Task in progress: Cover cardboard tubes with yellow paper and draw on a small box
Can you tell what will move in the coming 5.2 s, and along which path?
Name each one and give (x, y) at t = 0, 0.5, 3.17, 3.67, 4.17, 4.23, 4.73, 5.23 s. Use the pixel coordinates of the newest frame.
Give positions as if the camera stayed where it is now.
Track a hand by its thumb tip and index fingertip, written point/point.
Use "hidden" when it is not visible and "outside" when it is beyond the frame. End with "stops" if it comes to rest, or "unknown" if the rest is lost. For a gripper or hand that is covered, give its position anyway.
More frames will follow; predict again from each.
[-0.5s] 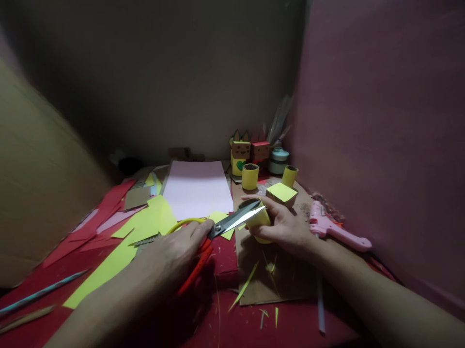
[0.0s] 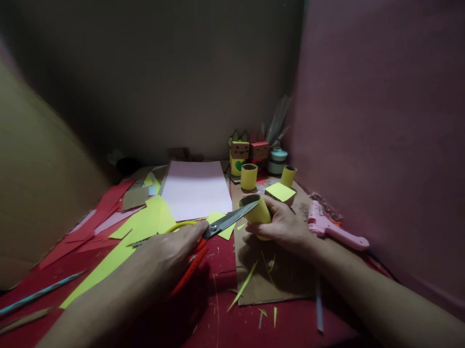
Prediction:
scissors with red and yellow handles: (209, 231) (213, 232) hidden hidden (161, 221) stops
long yellow-covered cardboard tube: (256, 215) (257, 211) (266, 208) (270, 208) (281, 200) (281, 201) (276, 210) (270, 217)
thin yellow paper trimming: (243, 284) (243, 284) (243, 284) (243, 284) (224, 307) (221, 310) (196, 340) hidden
right hand: (249, 231)/(243, 207) (248, 227)/(243, 202) (251, 219)/(256, 205) (257, 212)/(259, 200) (270, 201)/(267, 183) (271, 201)/(267, 184) (262, 214)/(265, 202) (256, 223)/(260, 210)

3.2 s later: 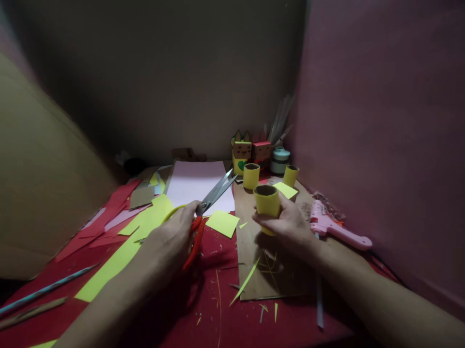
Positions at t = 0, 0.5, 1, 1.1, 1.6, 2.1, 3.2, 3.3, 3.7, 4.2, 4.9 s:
long yellow-covered cardboard tube: (267, 208) (274, 209) (290, 203) (291, 204) (286, 218) (277, 224) (246, 206) (243, 207) (247, 208) (253, 223) (256, 217)
thin yellow paper trimming: (246, 280) (246, 280) (227, 301) (224, 305) (200, 331) hidden hidden hidden hidden hidden hidden
right hand: (252, 218)/(258, 205) (258, 211)/(261, 200) (271, 200)/(268, 183) (272, 201)/(269, 184) (263, 213)/(267, 202) (258, 222)/(262, 210) (274, 202)/(259, 184) (268, 214)/(255, 190) (263, 201)/(257, 199) (256, 212)/(253, 213) (269, 222)/(251, 209)

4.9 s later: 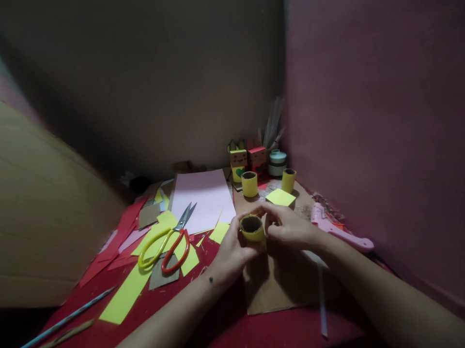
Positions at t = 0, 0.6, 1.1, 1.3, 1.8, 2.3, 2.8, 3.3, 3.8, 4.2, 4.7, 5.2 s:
long yellow-covered cardboard tube: (252, 233) (248, 234) (246, 228) (240, 215) (244, 188) stops
small cardboard box with yellow top: (280, 200) (280, 200) (280, 200) (280, 200) (280, 200) (276, 200) (269, 199) (262, 215) (243, 227) (240, 237) (224, 221) (224, 220)
short yellow-covered cardboard tube: (288, 180) (288, 180) (288, 180) (288, 180) (288, 180) (288, 180) (288, 180) (288, 180) (288, 180) (286, 180) (265, 233) (268, 232)
left hand: (269, 246)/(257, 216) (257, 247)/(247, 217) (259, 244)/(253, 218) (246, 227)/(249, 210) (250, 196)/(245, 184) (250, 204)/(243, 190) (240, 197)/(231, 189) (259, 231)/(260, 206) (238, 245)/(241, 216) (236, 260)/(240, 226) (222, 232)/(224, 205) (225, 232)/(224, 207)
right hand: (268, 232)/(250, 220) (249, 255)/(240, 232) (250, 252)/(244, 227) (249, 245)/(247, 220) (260, 215)/(262, 222) (276, 209)/(274, 185) (271, 205)/(266, 183) (265, 230)/(255, 194) (289, 174)/(296, 160) (284, 182)/(281, 167) (275, 241)/(249, 219) (257, 245)/(267, 206)

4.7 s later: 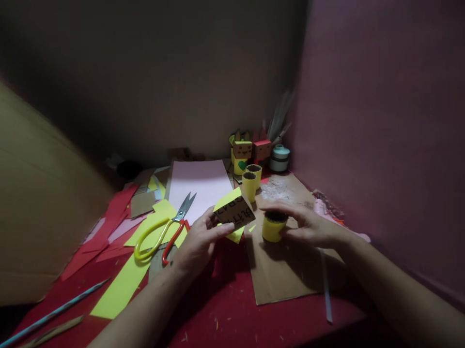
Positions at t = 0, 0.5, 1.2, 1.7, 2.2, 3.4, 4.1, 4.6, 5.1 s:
small cardboard box with yellow top: (234, 212) (233, 211) (280, 205) (274, 208) (274, 205) (271, 197) (275, 206) (273, 207) (251, 201)
left hand: (234, 223)/(233, 196) (236, 224)/(232, 198) (277, 225)/(270, 192) (273, 229)/(269, 196) (276, 227)/(270, 197) (273, 219)/(268, 195) (280, 230)/(267, 196) (277, 233)/(267, 195) (249, 222)/(257, 199)
right hand: (284, 234)/(260, 211) (265, 237)/(273, 200) (267, 238)/(263, 206) (264, 238)/(261, 205) (274, 245)/(263, 206) (271, 242)/(262, 220) (270, 243)/(261, 221) (271, 243)/(262, 218) (277, 245)/(272, 200)

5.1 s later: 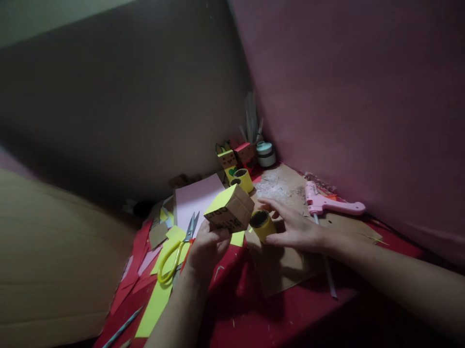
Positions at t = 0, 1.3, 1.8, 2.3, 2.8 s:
small cardboard box with yellow top: (230, 209) (262, 185) (280, 156) (296, 160) (296, 162)
short yellow-covered cardboard tube: (263, 226) (265, 229) (265, 221) (265, 179) (265, 182)
left hand: (233, 228)/(237, 205) (269, 244)/(251, 208) (274, 231)/(263, 206) (274, 188)/(262, 175) (271, 196)/(261, 178)
right hand: (266, 240)/(254, 200) (275, 191)/(263, 192) (297, 153)/(278, 159) (305, 154)/(285, 157) (303, 158)/(284, 161)

